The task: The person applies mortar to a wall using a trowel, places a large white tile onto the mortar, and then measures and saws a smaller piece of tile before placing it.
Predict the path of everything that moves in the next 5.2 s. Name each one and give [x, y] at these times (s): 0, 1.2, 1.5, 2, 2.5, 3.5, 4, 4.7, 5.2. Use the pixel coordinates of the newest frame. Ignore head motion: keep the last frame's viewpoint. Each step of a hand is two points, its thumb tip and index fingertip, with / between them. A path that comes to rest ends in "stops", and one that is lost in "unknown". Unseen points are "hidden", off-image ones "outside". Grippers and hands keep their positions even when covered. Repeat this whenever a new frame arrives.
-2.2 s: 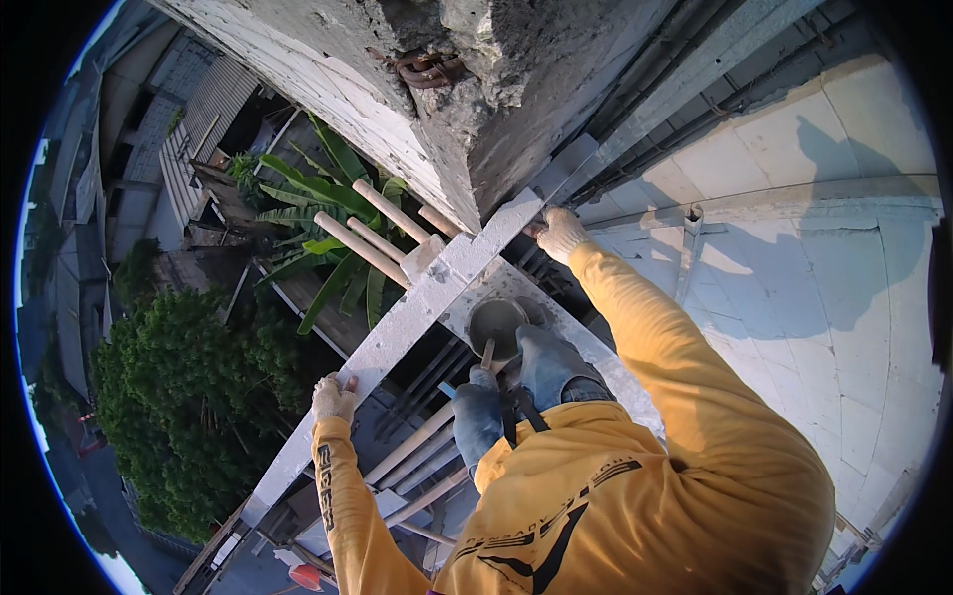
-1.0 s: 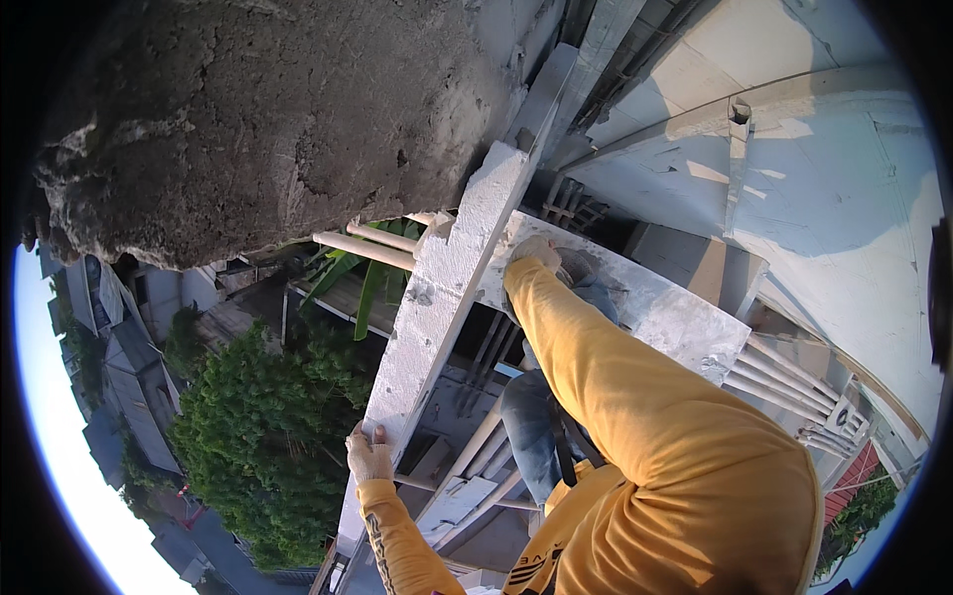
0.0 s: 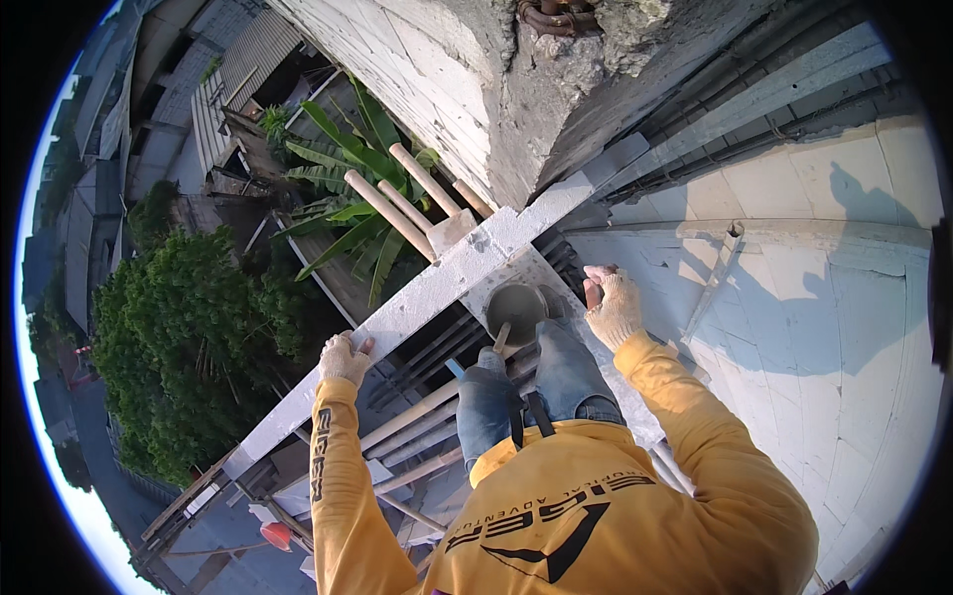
grey mortar bucket: [515, 312] [515, 312] [515, 312] [515, 312] [517, 311] [521, 310] [561, 361] [503, 473] [456, 425]
wooden-handled trowel: [503, 333] [503, 333] [503, 333] [503, 333] [503, 333] [503, 333] [503, 333] [503, 333] [508, 355]
left hand: [371, 340]/[351, 337] [360, 344]/[358, 336] [359, 345]/[357, 337] [341, 365]/[321, 350] [487, 410]/[477, 413] [484, 415]/[477, 413] [499, 355]/[496, 333] [473, 452]/[446, 396] [441, 456]/[408, 424]
right hand: [587, 285]/[587, 272] [352, 320]/[381, 326] [396, 337]/[418, 340] [612, 348]/[625, 348] [548, 332]/[558, 328] [522, 336]/[529, 332] [554, 382]/[574, 372] [402, 426]/[407, 386] [524, 439]/[527, 416]

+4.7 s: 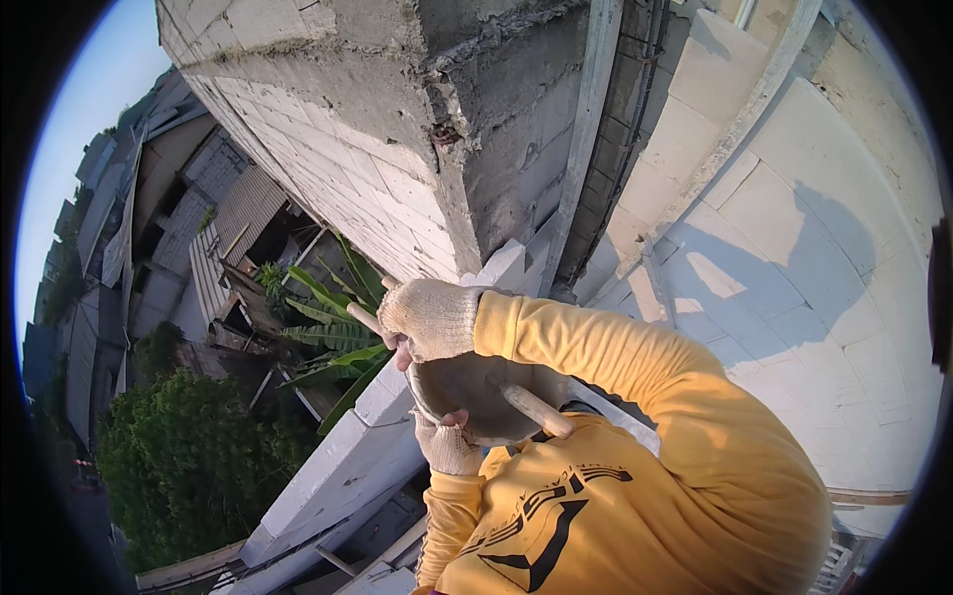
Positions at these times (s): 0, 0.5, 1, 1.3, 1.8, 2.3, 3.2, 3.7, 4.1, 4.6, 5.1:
grey mortar bucket: [479, 393] [448, 406] [453, 362] [467, 356] [470, 353] [464, 376] [473, 377] [472, 367] [473, 359] [474, 365] [468, 358]
wooden-handled trowel: [521, 400] [488, 418] [509, 364] [520, 359] [548, 229] [526, 207] [540, 229] [552, 230] [555, 240] [555, 254] [519, 327]
left hand: [461, 406]/[436, 376] [443, 449]/[414, 432] [459, 412]/[410, 384] [459, 403]/[428, 380] [474, 396]/[450, 386] [482, 426]/[455, 419] [482, 439]/[457, 431] [483, 434]/[459, 424] [481, 426]/[459, 415] [478, 428]/[457, 419] [479, 411]/[438, 389]
right hand: [402, 360]/[405, 334] [511, 423]/[511, 408] [537, 370]/[534, 351] [553, 358]/[569, 359] [548, 222]/[569, 229] [517, 190]/[542, 203] [581, 236]/[553, 225] [593, 241]/[566, 225] [595, 248]/[567, 238] [600, 263]/[567, 248] [567, 335]/[553, 322]

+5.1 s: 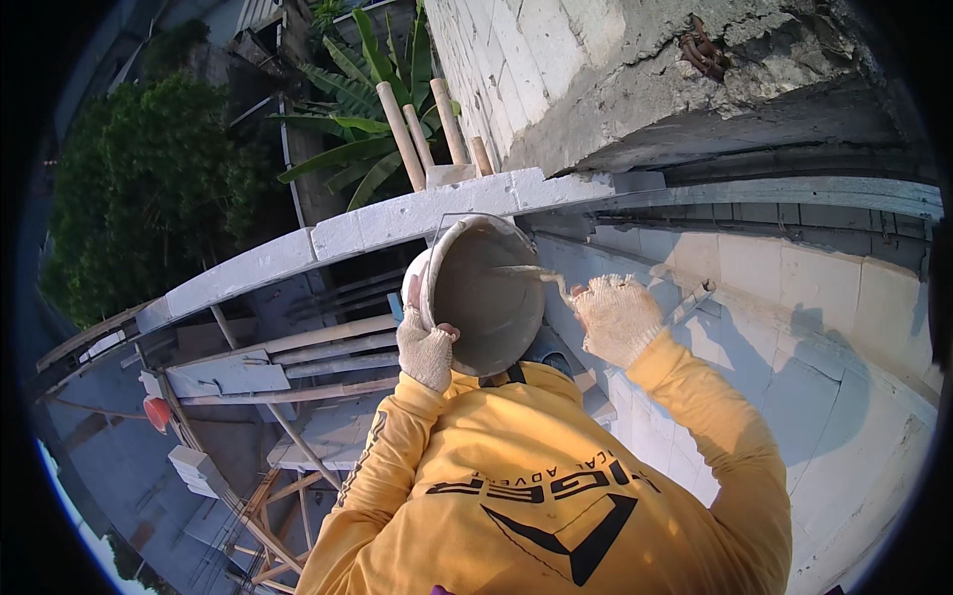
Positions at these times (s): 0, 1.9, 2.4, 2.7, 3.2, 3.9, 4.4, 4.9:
grey mortar bucket: [479, 295] [421, 300] [422, 320] [436, 335] [455, 319] [468, 314] [475, 284] [485, 278]
wooden-handled trowel: [549, 277] [527, 216] [539, 208] [625, 275] [659, 282] [652, 263] [542, 275] [503, 301]
left hand: [446, 334]/[419, 276] [381, 336]/[368, 296] [389, 365]/[367, 331] [403, 376]/[387, 359] [417, 358]/[405, 347] [433, 350]/[415, 332] [437, 321]/[419, 280] [440, 315]/[428, 270]
right hand: [587, 329]/[585, 303] [546, 227]/[540, 223] [547, 172]/[548, 176] [626, 215]/[611, 211] [674, 278]/[668, 246] [674, 256]/[669, 235] [580, 314]/[570, 288] [559, 337]/[558, 332]

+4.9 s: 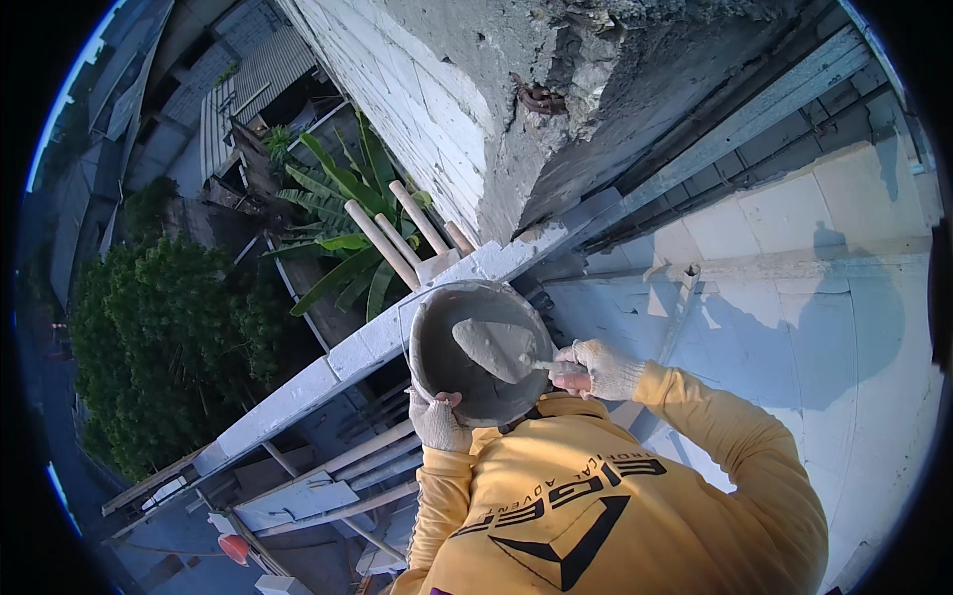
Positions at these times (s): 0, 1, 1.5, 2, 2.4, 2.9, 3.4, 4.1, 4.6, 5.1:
grey mortar bucket: [479, 353] [403, 397] [404, 400] [431, 390] [442, 402] [419, 457] [388, 501] [396, 465] [412, 467] [410, 470]
wooden-handled trowel: [526, 360] [496, 231] [493, 218] [549, 263] [495, 348] [408, 498] stops
left hand: [452, 396]/[430, 362] [382, 443]/[363, 413] [383, 445]/[364, 418] [414, 440]/[388, 413] [446, 446]/[415, 433] [437, 490]/[409, 488] [422, 504]/[405, 509] [480, 449]/[470, 457] [480, 451]/[474, 462] [473, 487]/[474, 482]
right hand: [555, 380]/[557, 375] [484, 248]/[489, 259] [480, 230]/[484, 239] [537, 319]/[530, 296] [502, 408]/[473, 390] [376, 458]/[337, 445] [352, 515]/[344, 506] [407, 469]/[404, 464] [425, 474]/[416, 466] [412, 409]/[406, 396]

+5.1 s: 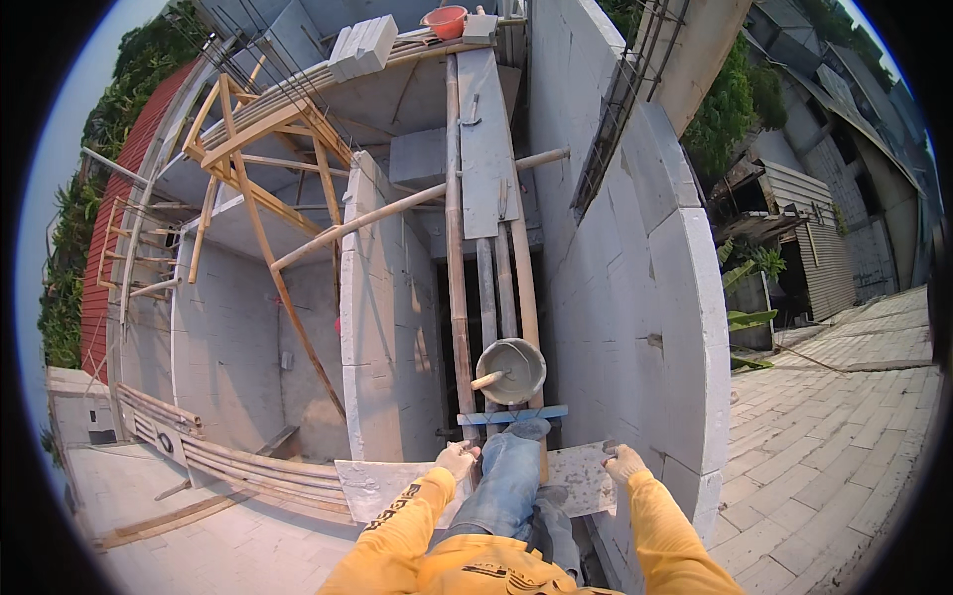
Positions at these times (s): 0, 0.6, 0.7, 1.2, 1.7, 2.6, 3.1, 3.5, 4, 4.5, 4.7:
left hand: [473, 456]/[470, 446] [389, 497]/[395, 496] [388, 504]/[394, 502] [359, 398]/[367, 400] [352, 259]/[350, 256] [382, 122]/[384, 124] [404, 68]/[405, 74] [397, 76]/[397, 80] [419, 28]/[414, 32] [449, 24]/[443, 26] [450, 36]/[446, 37]
right hand: [604, 462]/[612, 452] [679, 484]/[681, 473] [675, 475]/[679, 468] [665, 406]/[668, 401] [652, 298]/[651, 300] [585, 105]/[592, 108] [566, 101]/[572, 111] [558, 38]/[562, 41] [546, 23]/[552, 27] [507, 32]/[508, 40] [488, 37]/[486, 48]

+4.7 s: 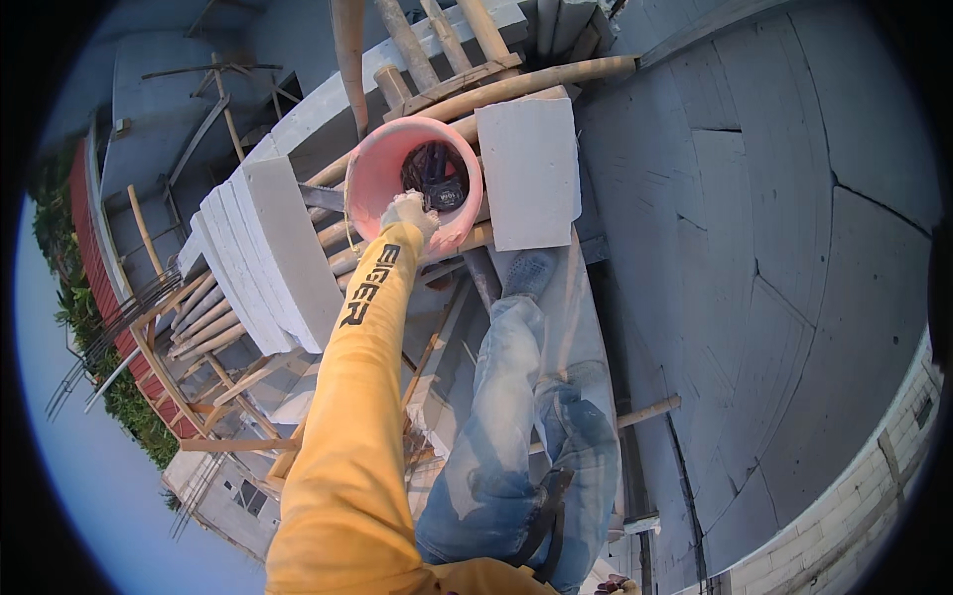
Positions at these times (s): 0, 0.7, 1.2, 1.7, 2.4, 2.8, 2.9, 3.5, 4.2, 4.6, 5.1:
tape measure with green blade: [433, 173] [408, 201] [546, 398] outside outside outside outside outside [497, 580] [508, 561] [518, 568]
left hand: [431, 215]/[415, 199] [411, 204]/[384, 203] [547, 391]/[542, 348] [674, 579]/[672, 560] outside/[630, 583] [626, 579]/[619, 569] [621, 581]/[618, 575] outside [665, 579]/[661, 574] [670, 586]/[669, 581] [664, 577]/[663, 573]
right hand: [610, 581]/[606, 572] [577, 576]/[576, 569] [606, 538]/[625, 514] outside/[692, 585] outside/[624, 590] outside/[603, 586] outside/[597, 589] [528, 589]/[518, 578] [501, 572]/[501, 569] [512, 553]/[512, 551] [523, 561]/[524, 556]

